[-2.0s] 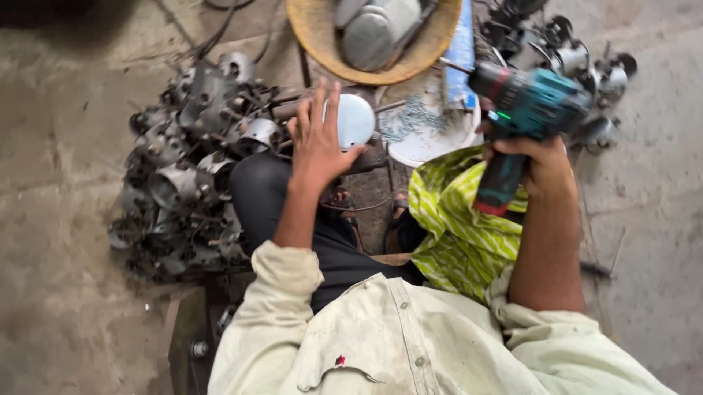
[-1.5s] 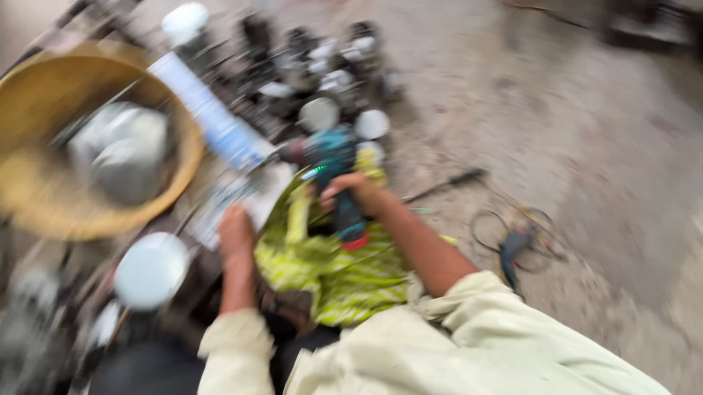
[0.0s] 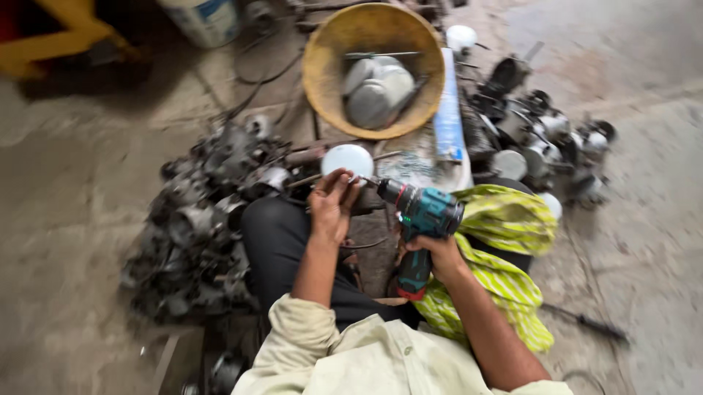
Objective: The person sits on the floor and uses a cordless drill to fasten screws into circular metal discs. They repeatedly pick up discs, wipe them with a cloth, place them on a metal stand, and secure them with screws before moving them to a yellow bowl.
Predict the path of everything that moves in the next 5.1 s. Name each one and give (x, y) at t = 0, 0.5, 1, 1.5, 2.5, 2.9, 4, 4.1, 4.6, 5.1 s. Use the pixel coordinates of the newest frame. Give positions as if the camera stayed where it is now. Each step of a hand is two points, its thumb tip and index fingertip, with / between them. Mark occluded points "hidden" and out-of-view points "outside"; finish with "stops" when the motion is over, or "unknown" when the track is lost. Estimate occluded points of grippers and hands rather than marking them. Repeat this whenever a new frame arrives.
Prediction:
teal cordless drill: (426, 214) (397, 221) (406, 233) (400, 229) (425, 224) (422, 227) (389, 231) (387, 229) (386, 211) (359, 155)
round metal box with silver disc lid: (347, 165) (347, 165) (347, 165) (347, 165) (331, 173) (336, 176) (337, 176) (337, 177) (334, 173) (330, 170)
small screw: (354, 179) (337, 182) (346, 196) (347, 191) (363, 186) (364, 189) (345, 198) (344, 199) (341, 196) hidden
left hand: (345, 178)/(343, 172) (329, 180)/(330, 177) (340, 195)/(340, 192) (342, 189)/(342, 183) (336, 190)/(308, 161) (336, 197)/(314, 159) (342, 198)/(314, 160) (342, 197)/(314, 160) (340, 194)/(312, 158) (336, 187)/(310, 155)
right hand: (413, 248)/(402, 221) (386, 250)/(373, 229) (397, 265)/(389, 249) (392, 254)/(376, 234) (413, 251)/(410, 232) (409, 253)/(412, 233) (386, 249)/(394, 243) (385, 247)/(392, 239) (393, 233)/(395, 222) (385, 174)/(382, 159)

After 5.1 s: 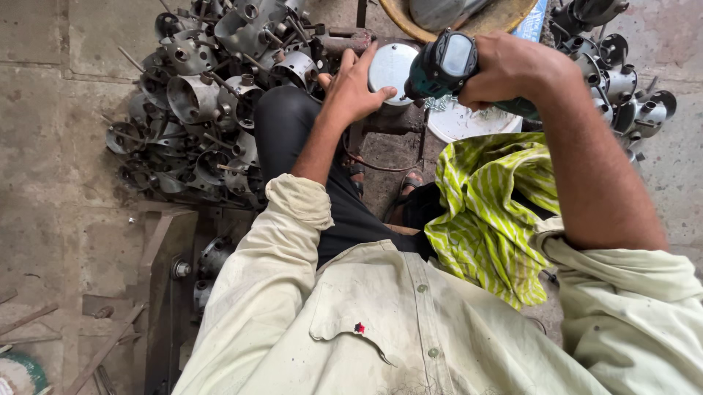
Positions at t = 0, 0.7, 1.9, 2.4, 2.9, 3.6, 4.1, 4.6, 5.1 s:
teal cordless drill: (448, 66) (443, 58) (434, 66) (437, 66) (434, 65) (431, 67) (438, 66) (469, 65) (467, 25)
left hand: (394, 97)/(374, 43) (401, 112)/(385, 53) (399, 109)/(386, 54) (398, 111)/(386, 55) (395, 109)/(386, 56) (398, 111)/(387, 56) (395, 111)/(388, 56) stops
right hand: (474, 103)/(473, 81) (471, 95)/(465, 73) (466, 87)/(467, 68) (465, 88)/(461, 57) (465, 87)/(458, 62) (462, 90)/(453, 62) (465, 86)/(470, 66) (507, 82)/(501, 50) (481, 61)/(479, 31)

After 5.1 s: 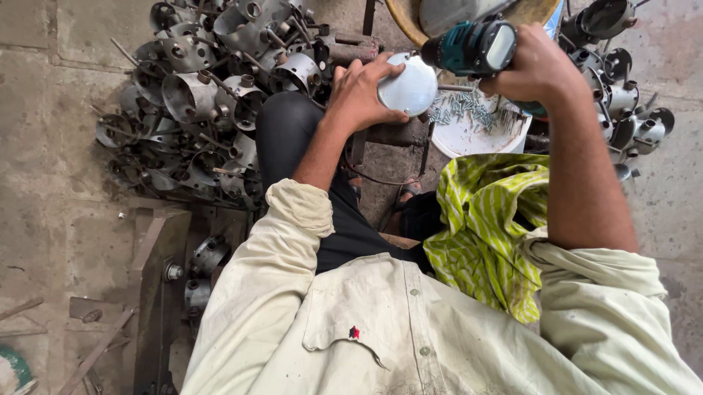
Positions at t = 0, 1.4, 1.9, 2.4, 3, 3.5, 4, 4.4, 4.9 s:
teal cordless drill: (478, 50) hidden hidden (440, 22) (472, 97) (461, 85) (451, 89) (553, 194) (521, 241)
round metal box with silver disc lid: (406, 84) (405, 88) (404, 86) (405, 84) (410, 81) (407, 78) (414, 81) (417, 100) (566, 37)
left hand: (404, 129)/(401, 71) (397, 128)/(398, 74) (396, 125)/(396, 72) (398, 121)/(398, 66) (407, 120)/(415, 89) (405, 114)/(408, 100) (411, 123)/(409, 107) (411, 131)/(409, 64) (533, 79)/(524, 34)

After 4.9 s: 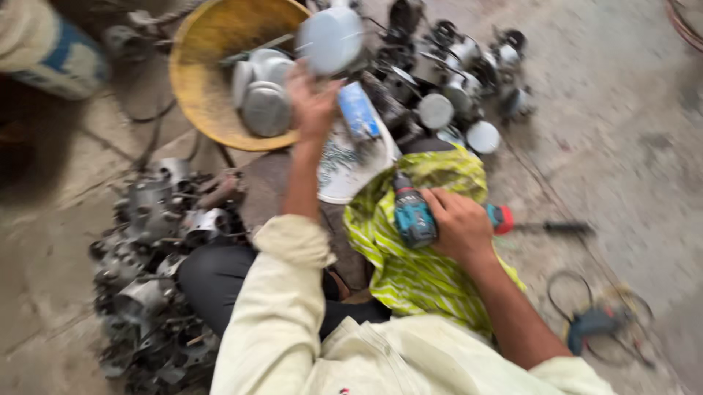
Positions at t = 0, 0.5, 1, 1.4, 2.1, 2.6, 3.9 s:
teal cordless drill: (417, 217) (419, 205) (410, 195) (440, 226) (444, 229) (442, 230) (442, 240)
open cylindrical metal box with rods: (141, 304) (141, 304) (119, 287) (111, 314) (253, 182) (251, 162) (251, 162)
left hand: (336, 85)/(302, 62) (188, 215)/(157, 209) (142, 279)/(133, 285) (98, 324)/(93, 319) (240, 155)/(243, 150) (227, 162)/(221, 158) (282, 120)/(271, 67)
right hand: (433, 230)/(424, 191) (427, 217)/(424, 183) (434, 218)/(410, 172) (468, 247)/(445, 198) (473, 248)/(447, 201) (464, 246)/(444, 202) (464, 249)/(440, 201)

